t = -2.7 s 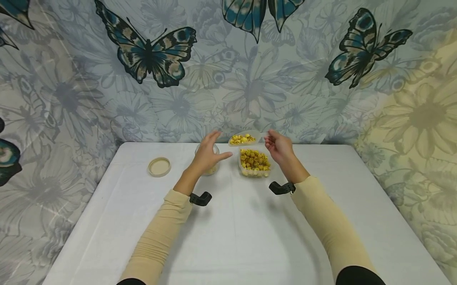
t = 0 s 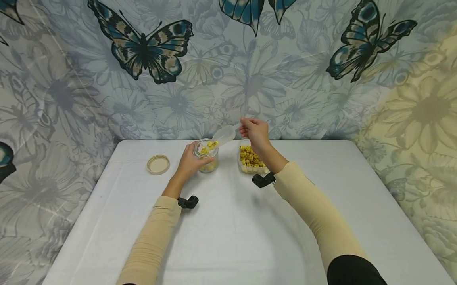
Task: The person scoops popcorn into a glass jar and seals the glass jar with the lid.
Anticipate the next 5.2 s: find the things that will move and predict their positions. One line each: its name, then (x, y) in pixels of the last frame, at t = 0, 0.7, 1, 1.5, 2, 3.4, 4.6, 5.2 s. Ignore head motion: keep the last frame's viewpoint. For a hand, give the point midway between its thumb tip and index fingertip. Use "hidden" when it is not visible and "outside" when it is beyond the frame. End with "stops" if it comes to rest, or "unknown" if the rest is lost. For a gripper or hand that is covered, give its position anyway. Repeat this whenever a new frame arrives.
clear plastic scoop: (226, 135) (228, 135) (228, 135) (228, 135) (228, 135) (235, 132) (254, 132) (264, 136)
right hand: (247, 119) (251, 121) (251, 121) (251, 121) (252, 121) (259, 118) (280, 118) (288, 121)

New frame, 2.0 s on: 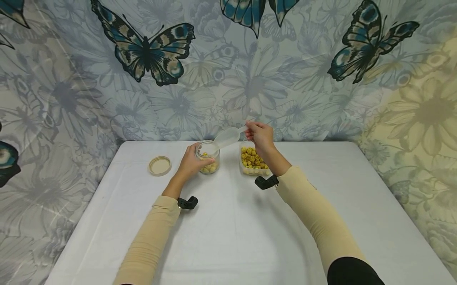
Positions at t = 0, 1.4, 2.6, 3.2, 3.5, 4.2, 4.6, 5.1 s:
clear plastic scoop: (229, 136) (236, 133) (255, 133) (266, 137) (269, 139) (273, 144) (275, 147) (274, 150)
left hand: (213, 150) (211, 150) (224, 144) (238, 148) (242, 151) unknown
right hand: (253, 122) (260, 119) (281, 119) (290, 123) (292, 124) (296, 127) (295, 127) (289, 129)

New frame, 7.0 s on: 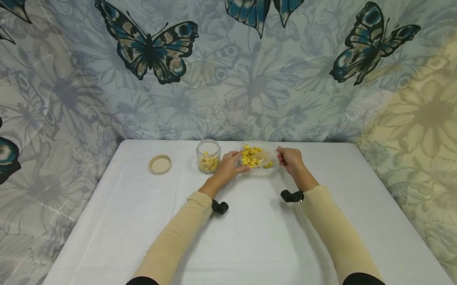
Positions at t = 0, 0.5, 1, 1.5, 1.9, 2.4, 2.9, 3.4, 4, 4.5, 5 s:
right hand: (284, 149) (283, 151) (282, 149) (286, 151) (290, 151) (291, 150) (291, 151) (291, 151) (292, 150) (292, 148) (293, 146)

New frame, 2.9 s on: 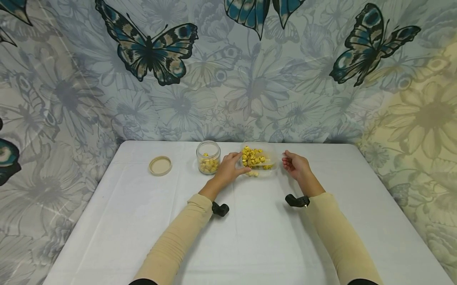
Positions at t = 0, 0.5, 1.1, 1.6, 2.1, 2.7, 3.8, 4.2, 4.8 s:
clear plastic scoop: (266, 158) (266, 158) (266, 157) (266, 156) (267, 155) (266, 150) (256, 141) (250, 138) (240, 137)
left hand: (253, 160) (253, 161) (253, 161) (253, 161) (253, 161) (252, 157) (236, 145) (226, 144) (216, 146)
right hand: (291, 152) (291, 152) (292, 151) (292, 149) (293, 147) (294, 143) (284, 132) (277, 129) (266, 128)

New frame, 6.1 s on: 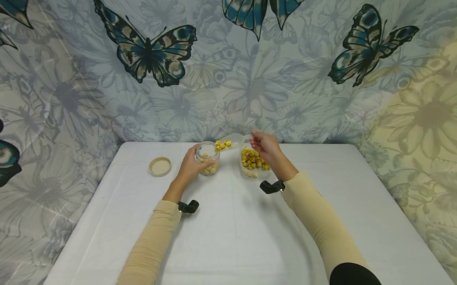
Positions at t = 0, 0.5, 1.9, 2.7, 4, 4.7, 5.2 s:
clear plastic scoop: (233, 142) (231, 140) (227, 136) (228, 138) (230, 139) (235, 137) (240, 135)
right hand: (258, 132) (255, 129) (249, 123) (252, 127) (255, 128) (260, 126) (266, 124)

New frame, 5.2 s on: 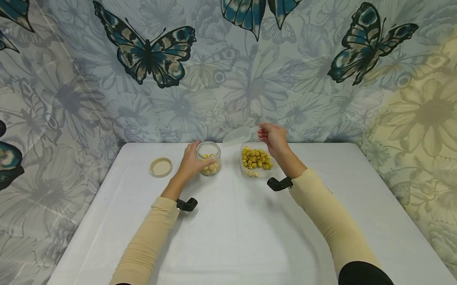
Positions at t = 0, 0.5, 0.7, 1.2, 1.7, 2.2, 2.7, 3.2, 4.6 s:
clear plastic scoop: (240, 135) (246, 132) (249, 131) (257, 128) (266, 127) (273, 130) (274, 137) (274, 144) (265, 157)
left hand: (214, 150) (217, 141) (220, 140) (228, 139) (239, 143) (247, 150) (249, 155) (251, 158) unknown
right hand: (266, 124) (273, 120) (275, 118) (284, 115) (291, 116) (298, 118) (298, 125) (298, 129) (284, 145)

